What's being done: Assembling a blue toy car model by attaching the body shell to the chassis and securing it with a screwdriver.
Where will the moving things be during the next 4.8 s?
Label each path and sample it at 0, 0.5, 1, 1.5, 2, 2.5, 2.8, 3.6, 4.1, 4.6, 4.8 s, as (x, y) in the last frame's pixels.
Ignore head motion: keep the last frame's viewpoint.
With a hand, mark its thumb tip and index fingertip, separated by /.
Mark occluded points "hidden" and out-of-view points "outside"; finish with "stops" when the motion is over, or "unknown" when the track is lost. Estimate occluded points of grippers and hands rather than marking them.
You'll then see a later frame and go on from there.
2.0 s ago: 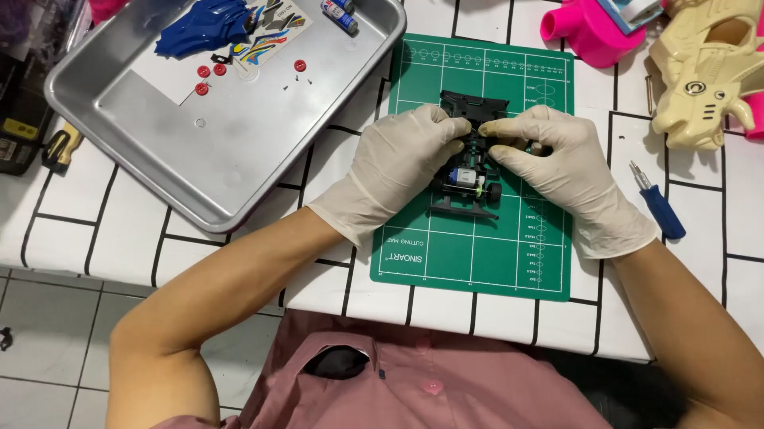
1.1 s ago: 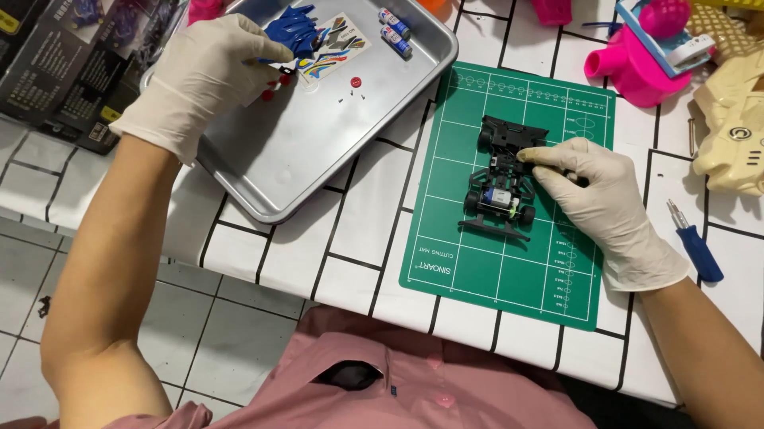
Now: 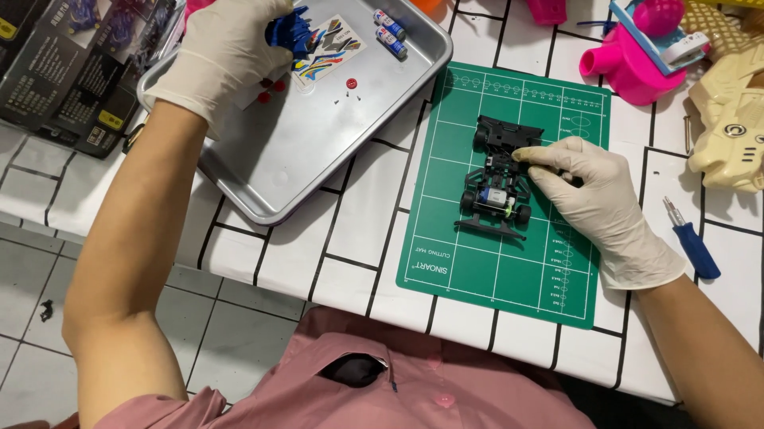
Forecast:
blue car body shell: (290, 32) (290, 32) (290, 32) (290, 32) (289, 33) (490, 111) (539, 167) (559, 151) (526, 170) (546, 153) (547, 152)
black toy car chassis: (498, 176) (498, 176) (498, 176) (498, 176) (498, 176) (498, 176) (498, 176) (498, 176) (480, 176) stops
left hand: (281, 65)/(292, 9) (344, 77)/(348, 79) (345, 69)/(355, 67) (269, 23)/(255, 34) (275, 70)/(277, 27) (442, 126)/(499, 76) (495, 181)/(573, 137) (455, 242)/(476, 161) (461, 245)/(467, 194) (462, 248)/(456, 194) (464, 247)/(458, 193)
right hand: (531, 170)/(521, 153) (531, 171)/(521, 153) (531, 170)/(519, 152) (531, 168)/(519, 152) (530, 169)/(519, 153) (552, 160)/(543, 146) (567, 181)/(566, 153) (580, 178)/(584, 136) (548, 227)/(537, 153) (586, 190)/(564, 144) (587, 189)/(562, 142)

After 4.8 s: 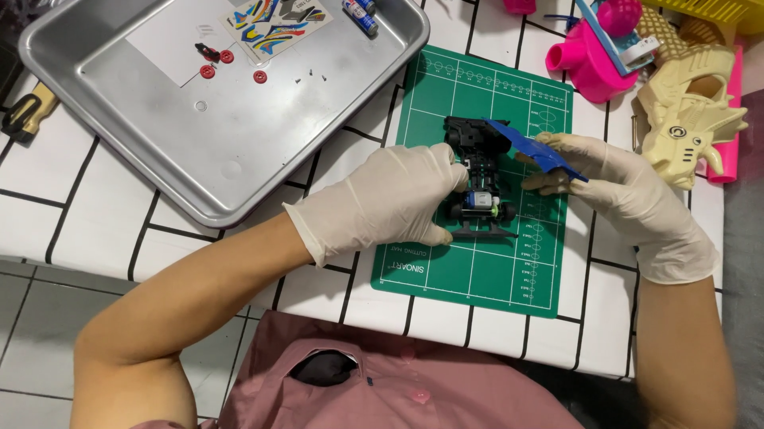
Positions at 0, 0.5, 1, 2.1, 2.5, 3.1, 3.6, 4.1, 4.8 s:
blue car body shell: (534, 151) (506, 166) (494, 173) (487, 171) (485, 172) (486, 174) (485, 174) (486, 175) (486, 181)
left hand: (444, 246)/(439, 190) (447, 258)/(458, 133) (447, 257)/(457, 118) (446, 248)/(474, 134) (446, 251)/(472, 137) (446, 255)/(472, 141) stops
right hand: (572, 190)/(543, 140) (528, 213)/(522, 157) (509, 226)/(510, 168) (499, 230)/(494, 175) (499, 234)/(493, 178) (499, 237)/(494, 180) stops

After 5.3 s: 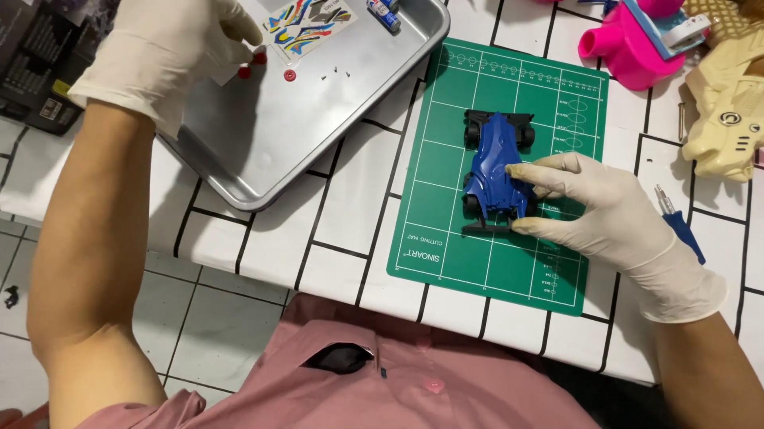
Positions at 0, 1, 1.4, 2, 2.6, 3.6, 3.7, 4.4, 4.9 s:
blue car body shell: (495, 167) (508, 148) (508, 148) (507, 159) (513, 162) (527, 149) (522, 149) (518, 127) (518, 109)
black toy car chassis: (494, 174) (504, 155) (504, 155) (507, 169) (512, 170) (524, 157) (520, 156) (516, 133) (511, 115)
small black body clip: hidden hidden hidden (541, 176) (538, 180) (530, 179) (530, 177) (551, 164) (528, 176)
left hand: (220, 61)/(251, 54) (504, 190)/(521, 162) (512, 177)/(562, 154) (516, 167)/(502, 65) (514, 179)/(526, 89) (530, 173)/(549, 93) (523, 173)/(541, 137) (518, 155)/(532, 121) (520, 133)/(525, 86)
right hand: (520, 234)/(512, 174) (533, 215)/(534, 165) (527, 203)/(531, 181) (557, 174)/(537, 159) (543, 183)/(544, 165) (533, 186)/(539, 166) (531, 183)/(540, 162) (555, 163)/(561, 149) (535, 169)/(546, 161)

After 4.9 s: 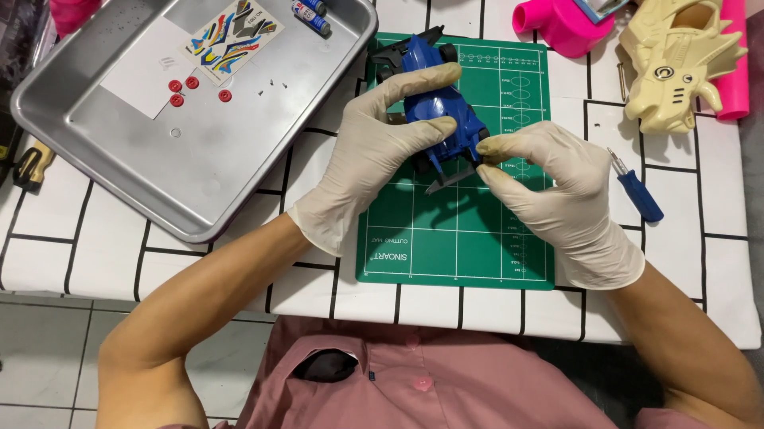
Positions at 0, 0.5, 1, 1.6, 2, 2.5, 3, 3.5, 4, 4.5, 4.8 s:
blue car body shell: (439, 102) (438, 100) (437, 101) (440, 103) (436, 100) (431, 95) (428, 97) (427, 99) (418, 98) stops
black toy car chassis: (434, 110) (434, 108) (430, 109) (434, 110) (431, 105) (427, 102) (423, 104) (421, 104) (412, 102) stops
small black body clip: (482, 161) (487, 153) (486, 153) (485, 160) (489, 152) (470, 157) (465, 152) (464, 153) (461, 144) (466, 137) (467, 138)
left hand: (455, 123)/(454, 75) (465, 132)/(457, 86) (465, 142)/(455, 89) (464, 150)/(459, 93) (464, 142)/(451, 86) (466, 136)/(425, 42) (468, 134)/(427, 58) (467, 134)/(424, 63) (459, 126)/(408, 64) stops
right hand: (480, 155)/(488, 147) (489, 142)/(493, 141) (491, 139)/(495, 142) (494, 147)/(492, 148) (491, 139)/(503, 142) (471, 149)/(486, 147) (463, 145)/(476, 144) (460, 143)/(473, 146) (463, 134)/(472, 139) (474, 126)/(479, 134) (473, 127)/(479, 133)

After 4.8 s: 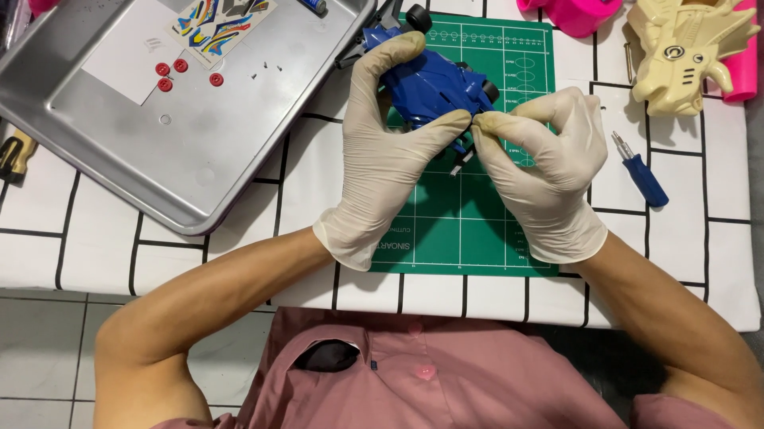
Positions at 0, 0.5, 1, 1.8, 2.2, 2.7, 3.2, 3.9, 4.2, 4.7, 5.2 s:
blue car body shell: (427, 81) (424, 83) (424, 84) (430, 83) (455, 100) (459, 117) (455, 122) stops
black toy car chassis: (423, 86) (419, 89) (419, 89) (423, 89) (452, 106) (458, 123) (455, 129) stops
left hand: (469, 115)/(414, 47) (467, 114)/(414, 51) (464, 113)/(411, 50) (465, 113)/(417, 49) (480, 146)/(408, 12) (478, 158)/(429, 26) (468, 158)/(442, 54) (466, 157)/(456, 96) (468, 151)/(455, 95) (390, 71)/(406, 55) (216, 90)/(217, 63)
right hand: (479, 111)/(486, 117) (479, 114)/(479, 121) (478, 113)/(480, 118) (464, 126)/(476, 119) (554, 95)/(543, 85) (479, 140)/(487, 125) (476, 134)/(480, 121) (476, 132)/(479, 118) (480, 131)/(481, 120) (491, 129)/(486, 119) (492, 126)/(486, 116)

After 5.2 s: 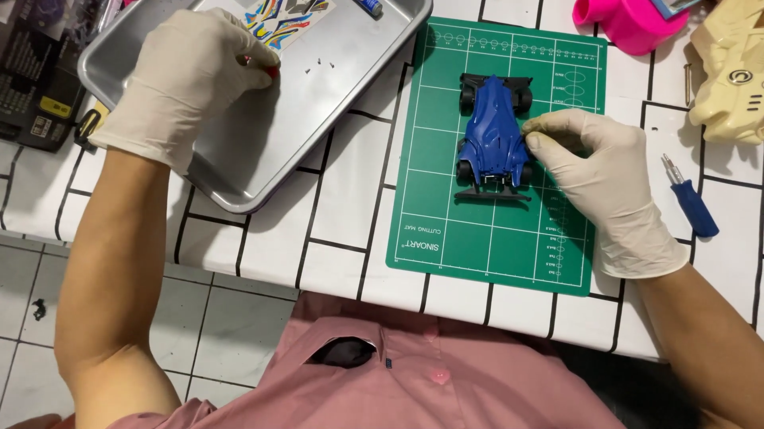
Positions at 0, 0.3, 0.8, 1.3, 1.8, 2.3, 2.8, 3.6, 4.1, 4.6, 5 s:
small red roller: (273, 72) (275, 72) (378, 130) (463, 199) (459, 198) stops
left hand: (267, 82)/(271, 57) (269, 81)/(273, 63) (360, 141)/(387, 125) (453, 197)/(468, 190) (451, 201)/(463, 188) (449, 199)/(463, 188) (446, 200)/(464, 190) (444, 203)/(468, 190) (427, 142)/(444, 94) (231, 61)/(244, 51) (234, 58)/(242, 41)

